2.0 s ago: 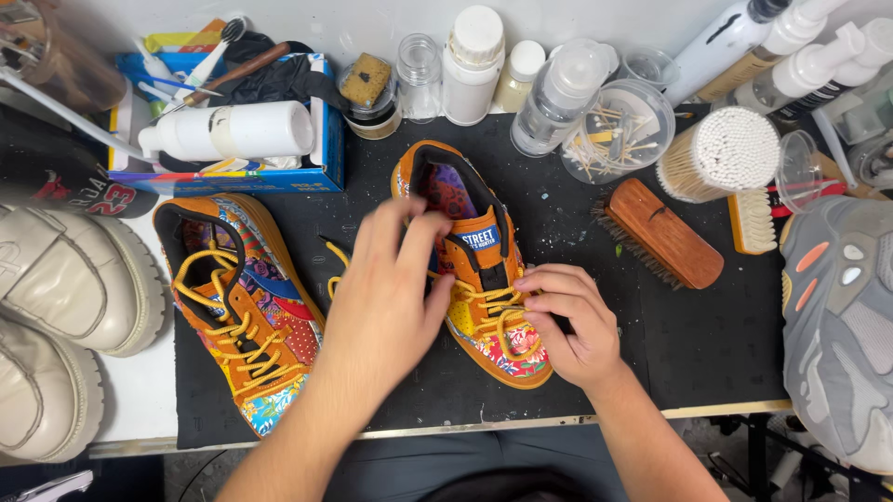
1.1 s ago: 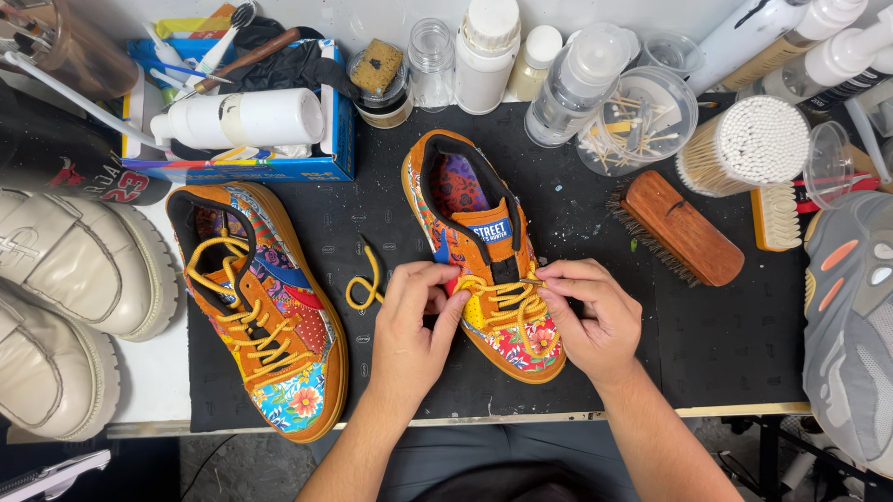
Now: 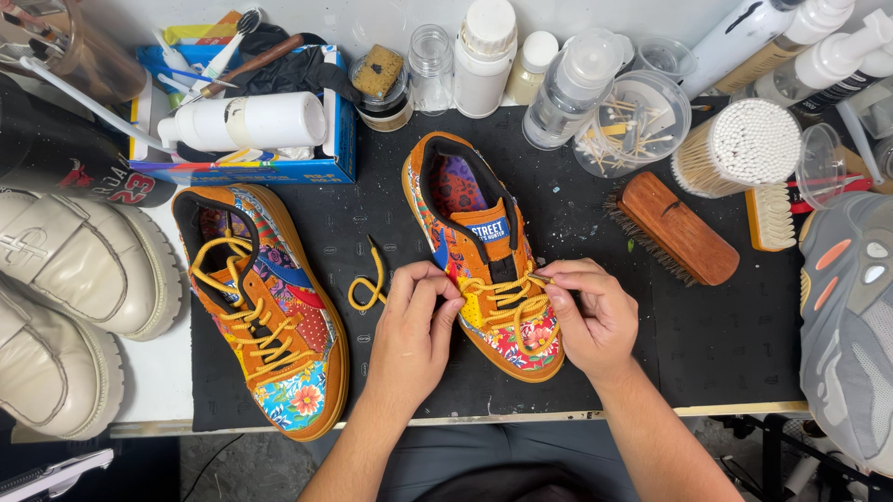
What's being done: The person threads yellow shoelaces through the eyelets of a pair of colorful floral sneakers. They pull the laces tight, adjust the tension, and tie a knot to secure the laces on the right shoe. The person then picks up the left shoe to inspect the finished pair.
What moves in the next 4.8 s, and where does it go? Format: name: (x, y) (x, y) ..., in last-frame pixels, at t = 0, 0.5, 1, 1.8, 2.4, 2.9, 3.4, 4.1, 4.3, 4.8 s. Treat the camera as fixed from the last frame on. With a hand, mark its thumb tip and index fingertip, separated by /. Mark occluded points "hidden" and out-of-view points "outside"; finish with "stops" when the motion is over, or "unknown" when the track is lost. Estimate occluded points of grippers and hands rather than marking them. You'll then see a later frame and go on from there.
orange patchwork sneaker with red floral toe: (484, 259) (486, 261) (483, 259) (523, 261) (523, 261) (523, 261) (523, 261) (478, 256) (463, 255) (470, 249)
yellow shoelace: (505, 301) (517, 300) (501, 305) (502, 309) (553, 305) (517, 289) (475, 287) (493, 296) (500, 283) (495, 283)
left hand: (458, 301)/(452, 290) (488, 297)/(485, 274) (464, 307)/(455, 281) (464, 331)/(476, 289) (489, 338)/(491, 316) (367, 327)/(333, 304) (418, 334)/(430, 323) (389, 294)/(389, 270) (468, 282)/(464, 266) (476, 281)/(473, 268)
right hand: (553, 288)/(559, 278) (558, 270)/(562, 254) (528, 289)/(529, 277) (528, 290)/(528, 273) (610, 294)/(615, 281) (540, 309)/(543, 296) (464, 356)/(472, 340) (546, 310)/(534, 290) (509, 291)/(507, 260) (498, 293)/(496, 277)

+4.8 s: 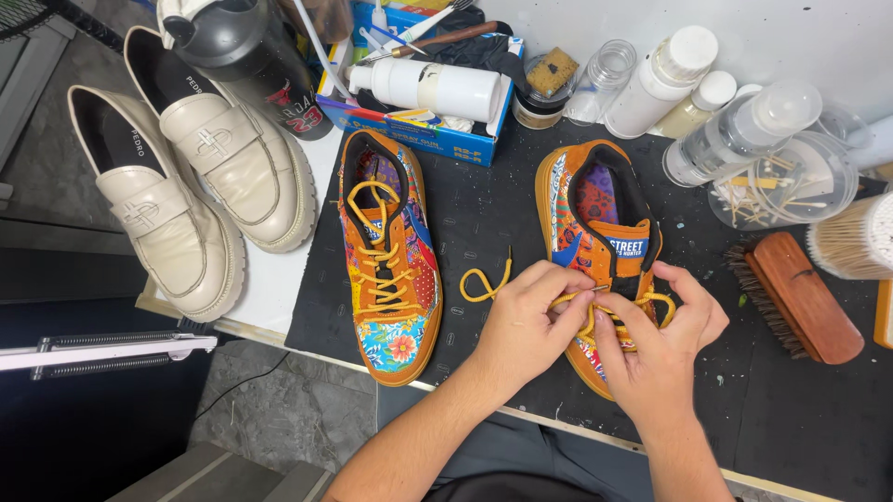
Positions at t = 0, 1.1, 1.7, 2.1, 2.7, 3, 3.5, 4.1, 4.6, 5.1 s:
yellow shoelace: (603, 307) (596, 320) (596, 321) (598, 319) (624, 325) (626, 322) (616, 311) (618, 317) (594, 320) (587, 321)
left hand: (588, 299)/(587, 286) (574, 306)/(574, 293) (559, 305)/(558, 291) (578, 306)/(583, 291) (597, 311)/(591, 302) (598, 312)/(591, 303) (597, 312)/(591, 295) (598, 307)/(596, 293) (591, 285)/(627, 259) (586, 305)/(608, 280)
right hand: (598, 318)/(603, 302) (623, 321)/(622, 311) (614, 321)/(614, 306) (613, 323)/(615, 307) (613, 322)/(608, 312) (622, 320)/(627, 297) (600, 324)/(620, 286) (609, 323)/(613, 297) stops

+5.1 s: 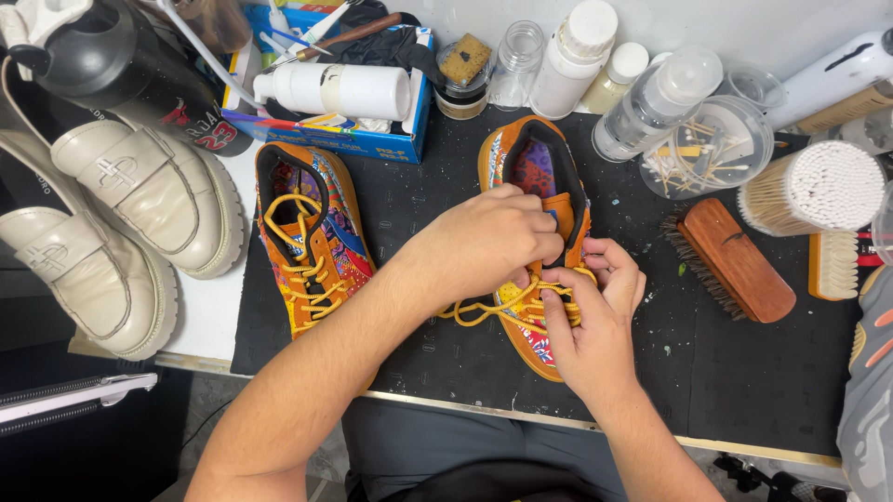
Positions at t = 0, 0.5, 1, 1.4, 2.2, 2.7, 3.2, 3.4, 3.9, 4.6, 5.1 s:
yellow shoelace: (527, 304) (530, 308) (540, 300) (553, 292) (555, 292) (557, 293) (564, 291) (565, 288) (582, 294) (540, 298) (529, 300)
left hand: (524, 288)/(541, 261) (525, 283)/(528, 275) (520, 287)/(520, 283) (508, 292)/(519, 287) (532, 310)/(520, 300) (523, 357)/(499, 351) (539, 292)/(537, 277) (549, 302)/(549, 280) (570, 298)/(540, 297) (515, 353)/(508, 346) (500, 315)/(490, 312)
right hand: (550, 296)/(546, 279) (554, 285)/(547, 272) (558, 261)/(558, 254) (852, 229)/(843, 229) (585, 287)/(592, 272) (585, 260)/(595, 256) (586, 263)/(598, 255) (580, 287)/(588, 267) (554, 302)/(564, 276) (558, 292)/(556, 277) (556, 290)/(555, 277)

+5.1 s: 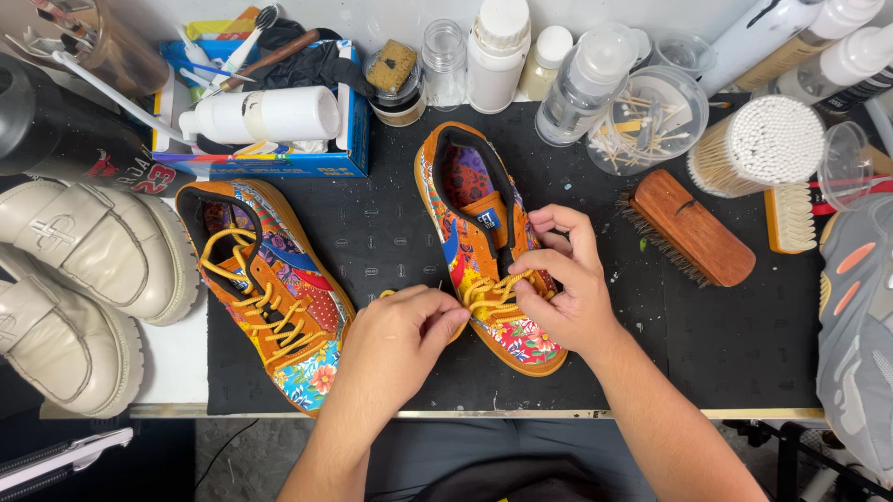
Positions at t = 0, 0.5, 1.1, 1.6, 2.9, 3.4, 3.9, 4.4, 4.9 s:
yellow shoelace: (491, 296) (499, 295) (503, 299) (497, 303) (527, 285) (521, 289) (505, 288) (504, 293) (504, 296)
left hand: (462, 315)/(454, 313) (474, 306)/(465, 305) (495, 276)/(473, 300) (476, 281)/(471, 303) (406, 306)/(418, 268) (453, 319)/(433, 298) (474, 284)/(472, 268) (487, 288)/(480, 277) (494, 298)/(488, 292)
right hand: (518, 282)/(514, 270) (515, 284)/(510, 269) (513, 279)/(506, 267) (496, 289)/(501, 269) (845, 261)/(818, 254) (534, 299)/(533, 269) (516, 298)/(519, 284) (519, 283)/(516, 271) (517, 285)/(517, 273)

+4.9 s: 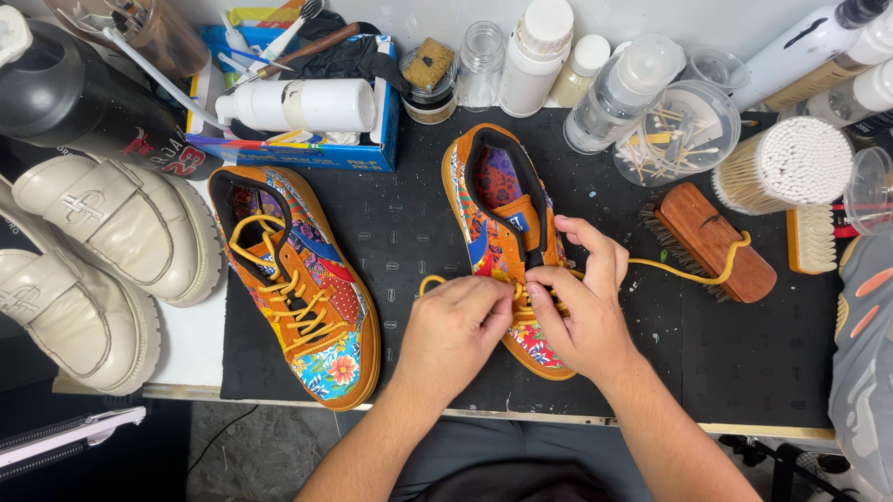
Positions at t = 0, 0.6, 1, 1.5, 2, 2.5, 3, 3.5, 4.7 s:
yellow shoelace: (519, 298) (517, 301) (518, 299) (516, 295) (527, 292) (551, 279) (539, 277) (541, 271) (547, 289)
left hand: (510, 301)/(505, 294) (505, 289)/(511, 257) (513, 273)/(518, 249) (517, 277)/(507, 258) (521, 268)/(520, 255) (502, 262)/(495, 255) (498, 248)/(521, 228) (505, 258)/(513, 252) (521, 285)/(514, 269)
right hand: (532, 288)/(533, 276) (531, 293)/(530, 281) (537, 277)/(529, 262) (531, 275)/(522, 264) (542, 262)/(535, 259) (727, 228)/(724, 211) (565, 262)/(564, 249) outside/(888, 198) (556, 265)/(570, 257)

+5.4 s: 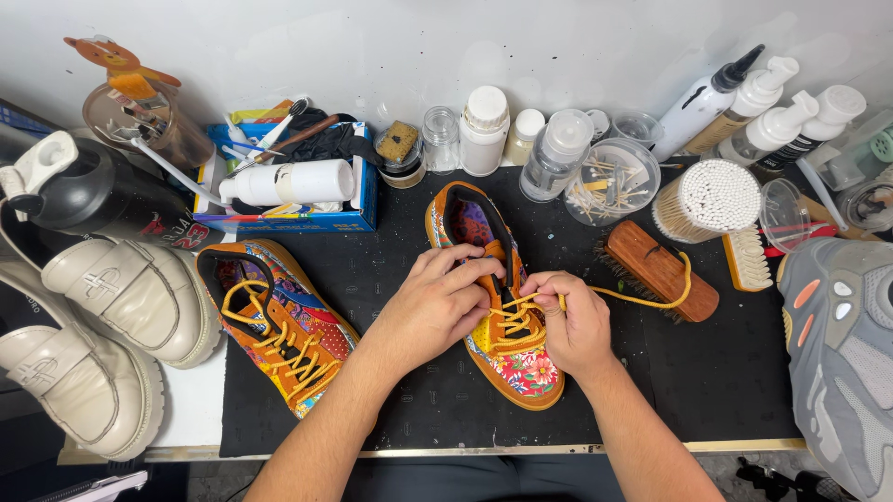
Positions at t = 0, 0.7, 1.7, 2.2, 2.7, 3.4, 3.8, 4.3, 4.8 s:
left hand: (486, 317)/(479, 307) (483, 310)/(483, 302) (497, 254)/(497, 241) (507, 263)/(492, 223) (517, 260)/(503, 245) (537, 279)/(511, 242) (532, 276)/(508, 251) (516, 308)/(519, 293) (502, 284)/(501, 285)
right hand: (537, 289)/(543, 289) (548, 285)/(550, 287) (457, 394)/(459, 350) (679, 267)/(704, 258) (532, 318)/(545, 286) (531, 320)/(538, 320) (588, 311)/(592, 301) (553, 295)/(546, 277) (503, 330)/(525, 288)

